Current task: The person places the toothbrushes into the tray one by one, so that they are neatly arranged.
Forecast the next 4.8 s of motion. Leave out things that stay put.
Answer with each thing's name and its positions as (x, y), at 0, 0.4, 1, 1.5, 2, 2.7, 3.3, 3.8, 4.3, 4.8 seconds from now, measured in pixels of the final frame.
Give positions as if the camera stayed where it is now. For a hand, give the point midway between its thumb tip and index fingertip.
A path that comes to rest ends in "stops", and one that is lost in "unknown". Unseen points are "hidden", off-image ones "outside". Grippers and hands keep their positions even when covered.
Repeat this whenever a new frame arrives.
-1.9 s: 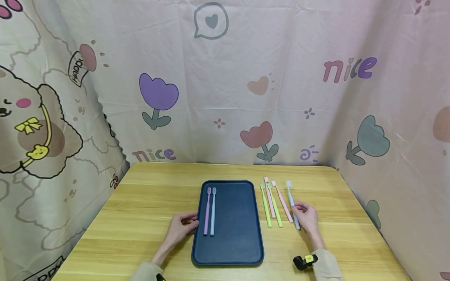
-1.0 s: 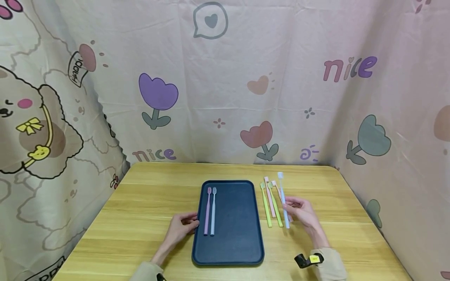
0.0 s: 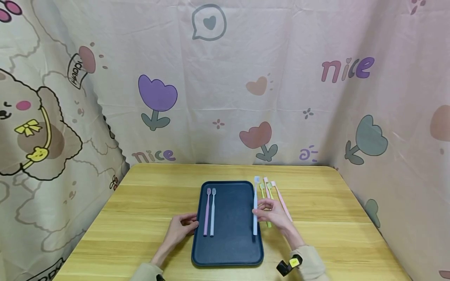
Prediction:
light blue toothbrush: (256, 205) (245, 207) (232, 209) (225, 211) (221, 211) stops
right hand: (251, 211) (240, 213) (226, 215) (218, 216) (216, 217) stops

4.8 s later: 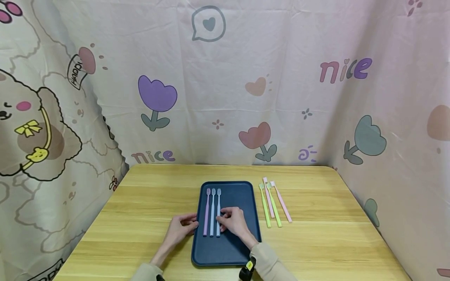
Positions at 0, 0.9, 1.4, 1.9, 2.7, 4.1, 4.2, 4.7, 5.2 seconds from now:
right hand: (213, 216) (212, 216) (213, 216) (213, 215) (224, 213) (285, 208) stops

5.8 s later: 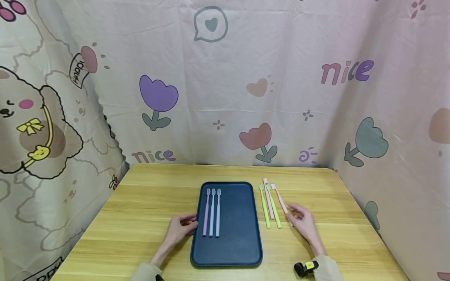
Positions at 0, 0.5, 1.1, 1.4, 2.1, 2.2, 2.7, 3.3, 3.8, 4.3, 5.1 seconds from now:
pink toothbrush: (283, 204) (283, 204) (285, 206) (285, 206) (286, 207) (286, 207) (287, 208) (274, 205) (256, 205) (236, 208) (227, 212)
right hand: (285, 211) (284, 209) (282, 212) (282, 213) (284, 214) (284, 214) (284, 214) (270, 211) (251, 209) (231, 213) (221, 219)

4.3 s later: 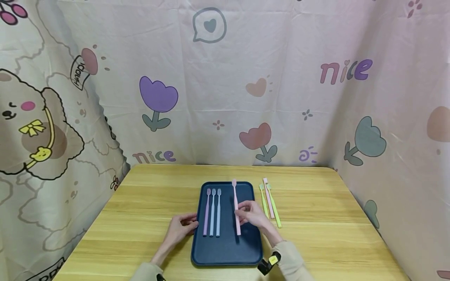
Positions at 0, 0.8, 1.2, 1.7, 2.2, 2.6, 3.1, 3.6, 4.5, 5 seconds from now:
pink toothbrush: (236, 208) (227, 211) stops
right hand: (231, 213) (221, 218) stops

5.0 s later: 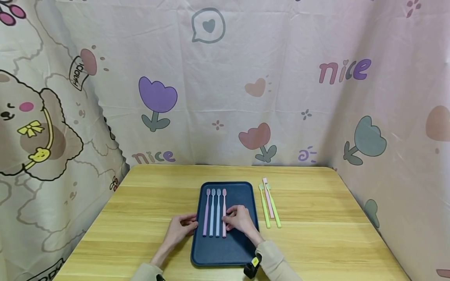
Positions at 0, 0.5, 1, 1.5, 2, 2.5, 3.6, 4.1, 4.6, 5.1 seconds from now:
right hand: (219, 218) (221, 214) (236, 210) (266, 204) (277, 204) (274, 205) (273, 207) stops

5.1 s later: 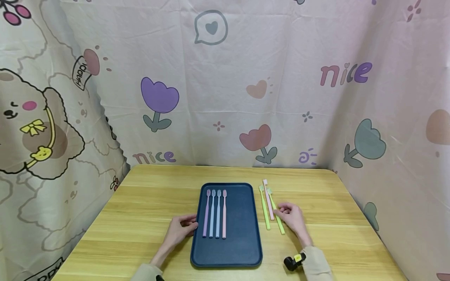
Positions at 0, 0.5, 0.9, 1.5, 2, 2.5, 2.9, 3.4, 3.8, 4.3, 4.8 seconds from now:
lime green toothbrush: (276, 212) (277, 211) (278, 210) (279, 209) (272, 206) (256, 207) (244, 209) (236, 211) (233, 213) stops
right hand: (273, 211) (273, 213) (274, 213) (275, 211) (267, 208) (250, 210) (238, 212) (230, 214) (227, 216) stops

